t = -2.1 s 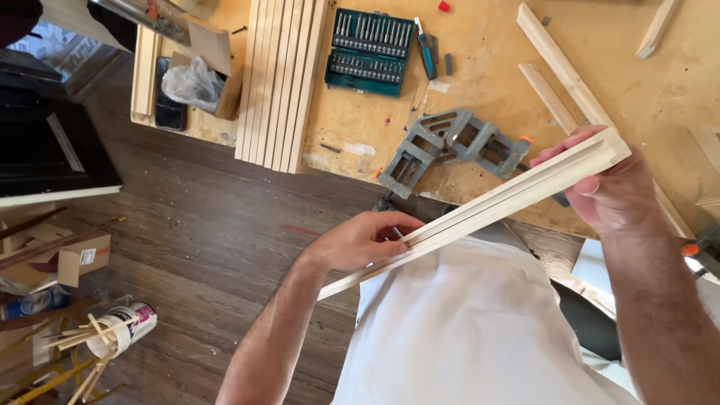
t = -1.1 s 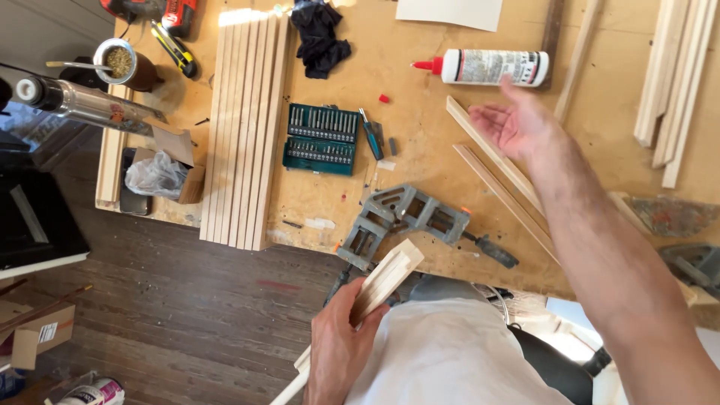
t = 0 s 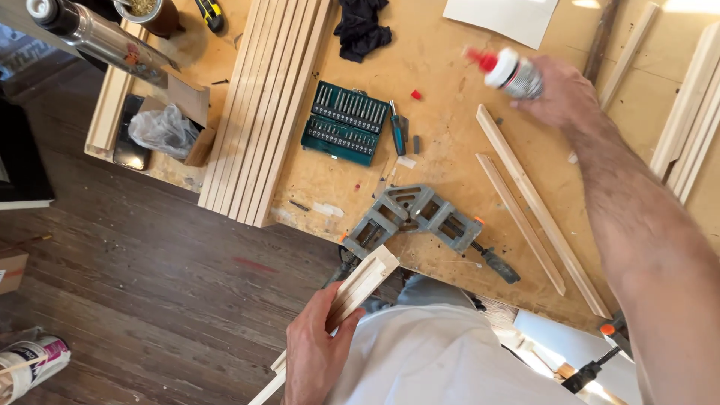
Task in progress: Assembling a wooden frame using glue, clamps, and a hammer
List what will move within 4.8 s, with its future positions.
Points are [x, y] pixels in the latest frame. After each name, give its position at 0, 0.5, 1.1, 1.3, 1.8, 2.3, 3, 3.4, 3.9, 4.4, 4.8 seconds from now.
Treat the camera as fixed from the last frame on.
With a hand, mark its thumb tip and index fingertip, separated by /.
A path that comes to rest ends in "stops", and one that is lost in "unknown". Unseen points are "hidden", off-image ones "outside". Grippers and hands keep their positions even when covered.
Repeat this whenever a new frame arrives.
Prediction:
long mitered wooden frame strip: [338, 318] [351, 304] [343, 313] [340, 316] [311, 325] [309, 325] [313, 323] [313, 324] [311, 325] [312, 330] [313, 331]
shorter mitered wooden frame strip: [343, 290] [366, 276] [358, 282] [356, 286] [336, 291] [335, 292] [337, 292] [337, 292] [336, 293] [335, 297] [334, 299]
white glue bottle with red nozzle: [518, 77] [564, 100] [486, 167] [474, 159] [560, 295] [559, 309] [567, 294] [569, 296] [566, 285] [562, 275] [559, 276]
left hand: [360, 312]/[344, 287] [381, 296]/[375, 269] [375, 304]/[367, 277] [374, 306]/[365, 276] [363, 300]/[353, 276] [366, 300]/[358, 274] [370, 300]/[359, 272] [368, 299]/[359, 271] [364, 300]/[357, 273] [364, 305]/[355, 278] [362, 307]/[353, 279]
right hand: [511, 109]/[526, 64] [567, 139]/[588, 82] [466, 156]/[512, 112] [447, 155]/[488, 117] [548, 241]/[578, 187] [524, 251]/[593, 184] [529, 249]/[594, 185] [526, 255]/[574, 202] [521, 246]/[603, 182] [533, 240]/[586, 197] [535, 240]/[594, 194]

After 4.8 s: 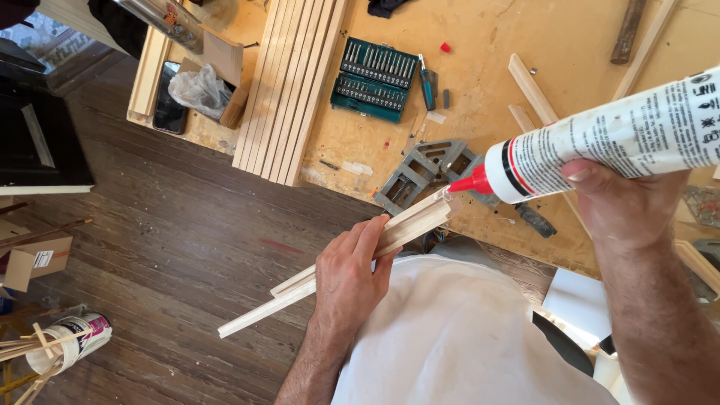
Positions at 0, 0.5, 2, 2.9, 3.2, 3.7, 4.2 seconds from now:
long mitered wooden frame strip: [345, 267] [344, 268] [350, 266] [353, 269] [357, 266] [377, 252] [406, 247]
shorter mitered wooden frame strip: [366, 237] [364, 237] [366, 238] [369, 240] [373, 237] [390, 223] [414, 224]
white glue bottle with red nozzle: [608, 137] [608, 140] [614, 166] [617, 176] [623, 169] [640, 136] [516, 26]
left hand: [393, 246]/[384, 218] [390, 249]/[385, 219] [390, 246]/[384, 219] [394, 249]/[387, 221] [399, 246]/[389, 218] [415, 233]/[406, 204] [440, 229]/[426, 203]
right hand: [571, 167]/[636, 109] [576, 169]/[638, 114] [590, 193]/[650, 132] [595, 205]/[645, 146] [606, 195]/[640, 141] [621, 162]/[671, 100] [533, 18]/[504, 24]

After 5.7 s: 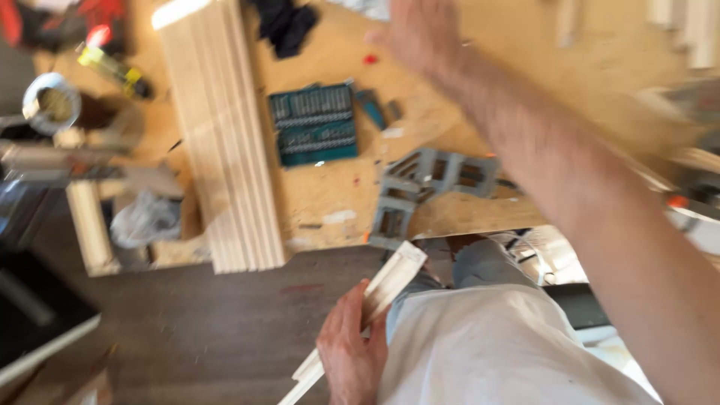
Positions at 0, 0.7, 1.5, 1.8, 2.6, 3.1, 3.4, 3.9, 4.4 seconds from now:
long mitered wooden frame strip: [360, 321] [515, 240] outside outside outside outside outside outside outside
shorter mitered wooden frame strip: [358, 306] [496, 215] outside outside outside outside outside outside outside
white glue bottle with red nozzle: [369, 7] outside stops
gray metal corner clamp: [698, 186] outside outside outside outside stops
small wooden offcut: hidden [702, 170] [704, 187] [683, 184] stops
left hand: [384, 305]/[367, 282] [507, 234]/[501, 203] outside outside outside outside outside outside outside
right hand: [377, 53]/[399, 4] [675, 232]/[663, 234] outside [717, 195]/outside outside outside outside outside outside

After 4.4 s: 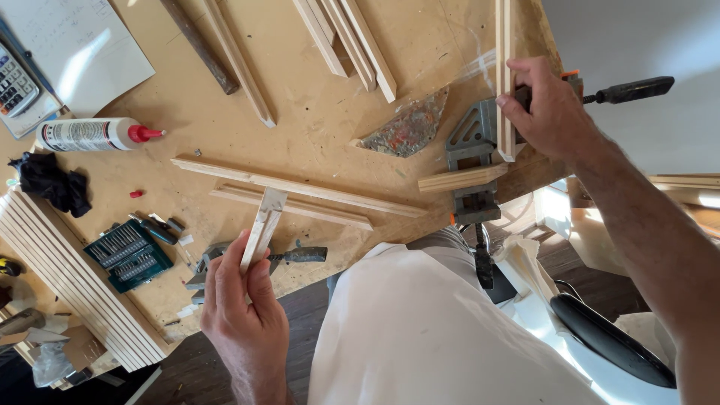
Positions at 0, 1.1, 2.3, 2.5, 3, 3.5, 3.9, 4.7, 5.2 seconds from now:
long mitered wooden frame strip: [505, 51] [484, 54] stops
shorter mitered wooden frame strip: [259, 239] [258, 219] [299, 200] [298, 217] [329, 216] [399, 170] [401, 178] [410, 178] [407, 181]
paint-stained triangular block: [407, 127] [407, 127] [407, 127] [402, 143] [387, 35] [395, 47] stops
gray metal corner clamp: [477, 144] [477, 144] [477, 144] [477, 144] [477, 144] [477, 144] [483, 142] [498, 140] [498, 140]
long thin mitered wooden strip: [299, 188] [299, 188] [299, 188] [299, 188] [299, 188] [299, 188] [299, 188] [295, 197] [285, 217]
left hand: [259, 262]/[246, 237] [276, 222]/[275, 200] [272, 228]/[278, 221] [268, 250]/[269, 240] [282, 241]/[280, 237] [386, 190]/[397, 179] [391, 197]/[407, 186] [279, 196]/[296, 196] [285, 176]/[302, 164]
right hand: [499, 101]/[510, 66] [480, 104]/[488, 90] [429, 179]/[415, 144] [419, 143]/[401, 123] [398, 73]/[418, 30] [517, 239]/[521, 232] [471, 258]/[483, 243] [398, 208]/[394, 194] [398, 199]/[402, 192]

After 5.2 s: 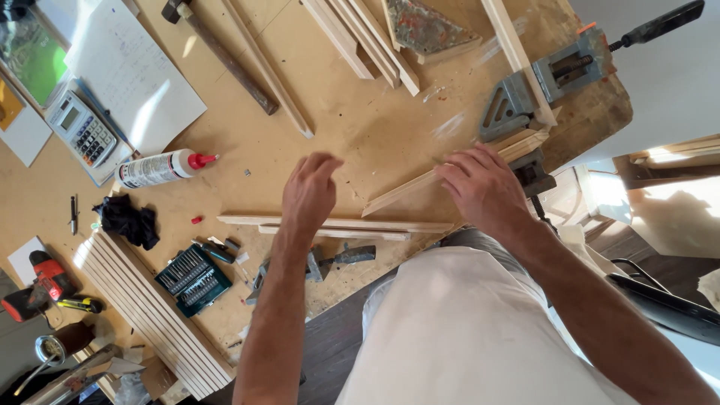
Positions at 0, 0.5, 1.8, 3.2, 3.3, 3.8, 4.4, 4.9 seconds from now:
long mitered wooden frame strip: [506, 36] [506, 36] [506, 36] [506, 36] [506, 36] [499, 31] [540, 38] [540, 38]
shorter mitered wooden frame strip: [444, 173] [429, 177] stops
paint-stained triangular block: [423, 28] [463, 20] [523, 83] [513, 89] [514, 85] [509, 86] [512, 86] [516, 87]
small wooden offcut: [515, 151] [515, 151] [515, 151] [515, 151] [515, 151] [515, 151] [515, 151] [538, 137]
left hand: [329, 179]/[344, 165] [443, 51]/[450, 14] [505, 95]/[479, 86] [549, 115]/[493, 80] [545, 115]/[493, 80] [536, 116]/[488, 89] [539, 113]/[492, 88] [542, 111]/[495, 89]
right hand: [440, 181]/[443, 173] [535, 161]/[537, 147] [535, 26]/[545, 12] [554, 110]/[563, 113] [575, 83]/[581, 84] [489, 30]/[507, 28] [523, 114]/[535, 133] [482, 163]/[504, 161]

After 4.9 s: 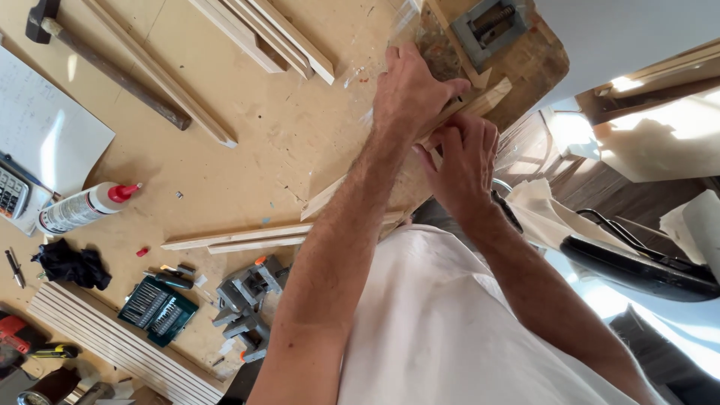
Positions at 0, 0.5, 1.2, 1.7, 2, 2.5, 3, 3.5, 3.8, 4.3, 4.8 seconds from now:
long mitered wooden frame strip: [439, 17] [439, 17] [439, 17] [439, 17] [439, 17] [447, 41] [434, 51] [435, 45] [435, 44] outside outside
paint-stained triangular block: [439, 58] [438, 56] [436, 58] [437, 64] [434, 62] [419, 91] [419, 91] [419, 91] [419, 91] [419, 91] hidden
gray metal corner clamp: [475, 62] [470, 77] [470, 76] [468, 80] [467, 81] [462, 79] [453, 88] [454, 86] [456, 86] [459, 73] [466, 117]
left hand: [470, 82]/[418, 64] [469, 81]/[418, 59] [470, 83]/[418, 63] [468, 86]/[416, 69] [467, 86]/[416, 72] [413, 18]/[415, 16] [418, 37]/[416, 30] [417, 39]/[414, 29] [413, 32]/[418, 22] [429, 32]/[417, 23] outside
right hand: [419, 148]/[437, 146] [494, 202]/[495, 198] [497, 194]/[482, 202] [470, 208]/[480, 206] [466, 210]/[473, 213] [568, 20]/outside [543, 18]/[543, 7] [533, 11]/[536, 6] [528, 5]/[546, 8] [537, 10]/outside outside

